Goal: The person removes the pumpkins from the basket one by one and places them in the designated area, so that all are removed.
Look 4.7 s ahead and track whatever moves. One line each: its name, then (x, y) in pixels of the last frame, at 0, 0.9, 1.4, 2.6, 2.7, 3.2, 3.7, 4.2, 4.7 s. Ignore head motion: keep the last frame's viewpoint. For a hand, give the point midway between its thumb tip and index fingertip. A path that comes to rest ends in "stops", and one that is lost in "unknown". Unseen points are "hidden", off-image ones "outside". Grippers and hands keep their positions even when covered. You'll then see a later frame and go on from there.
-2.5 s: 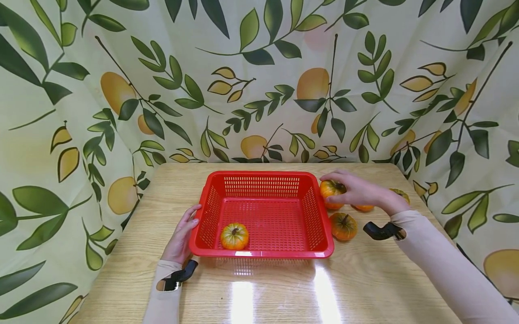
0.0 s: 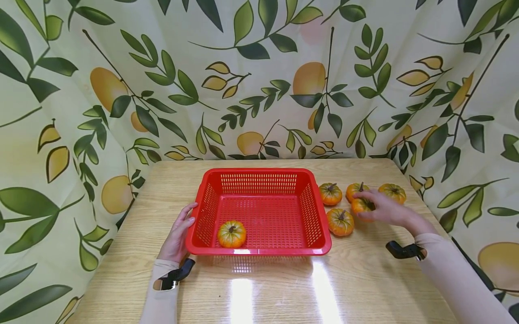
small orange pumpkin: (362, 207) (366, 216) (369, 220) (371, 221) stops
right hand: (358, 208) (361, 217) (364, 221) (366, 222) (366, 221) (368, 207) (363, 186) (347, 177) (327, 171)

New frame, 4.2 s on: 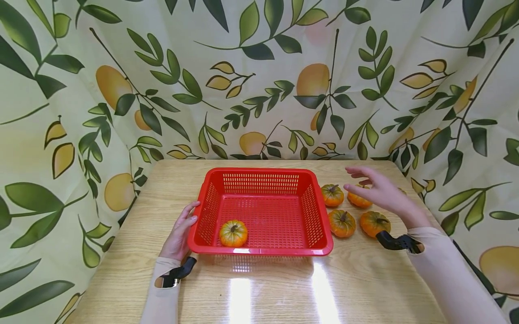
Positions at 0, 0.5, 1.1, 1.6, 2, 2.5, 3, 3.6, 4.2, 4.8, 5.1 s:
right hand: (349, 179) (330, 172) (309, 165) (290, 165) (273, 166) (259, 167) (244, 173) (235, 186) (229, 203) (227, 215) (226, 220)

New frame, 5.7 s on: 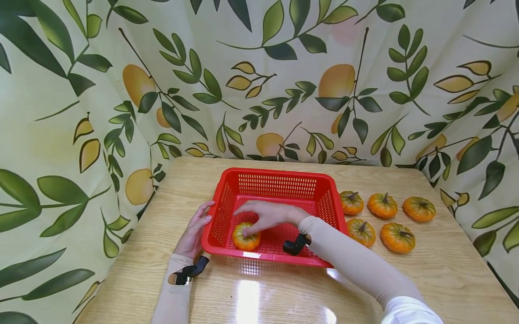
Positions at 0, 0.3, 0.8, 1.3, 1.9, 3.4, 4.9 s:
small orange pumpkin: (247, 236) (247, 236) (247, 236) (246, 236) (246, 233) (247, 227) (249, 223)

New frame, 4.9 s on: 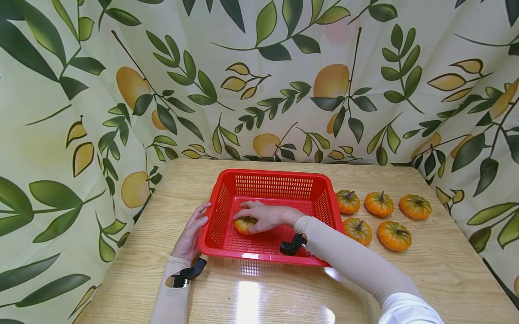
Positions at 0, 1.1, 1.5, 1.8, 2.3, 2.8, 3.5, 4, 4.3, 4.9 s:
small orange pumpkin: (246, 224) (248, 224) (248, 224) (249, 224) (249, 224) (251, 230) (260, 218) (271, 210) (281, 204) (300, 194)
right hand: (242, 228) (244, 229) (243, 230) (243, 230) (244, 231) (246, 237) (254, 224) (265, 216) (274, 210) (294, 201)

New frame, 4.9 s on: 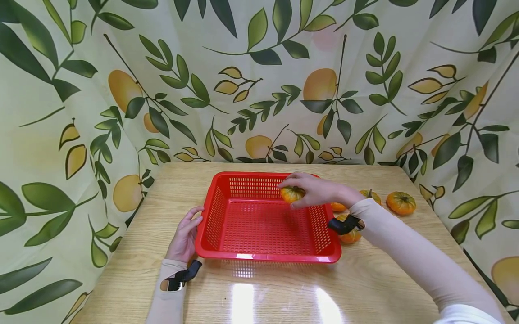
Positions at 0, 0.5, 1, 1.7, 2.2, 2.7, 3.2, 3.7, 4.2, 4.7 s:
small orange pumpkin: (293, 193) (307, 187) (320, 186) (341, 183) (358, 183) (374, 185) (388, 191) (402, 198) (409, 207) (411, 214)
right hand: (287, 199) (301, 193) (315, 190) (335, 187) (352, 186) (366, 188) (382, 192) (397, 199) (403, 206) (405, 213)

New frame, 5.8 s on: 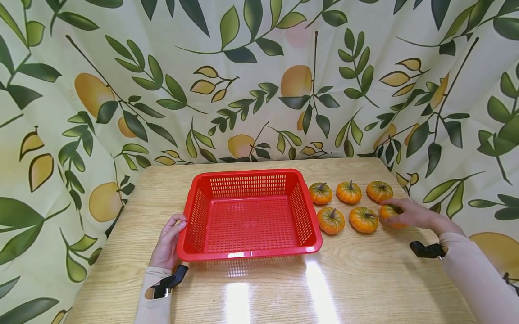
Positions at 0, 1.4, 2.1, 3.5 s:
left hand: (184, 223) (184, 223) (180, 214) (175, 132)
right hand: (387, 213) (390, 218) (390, 198) (330, 128)

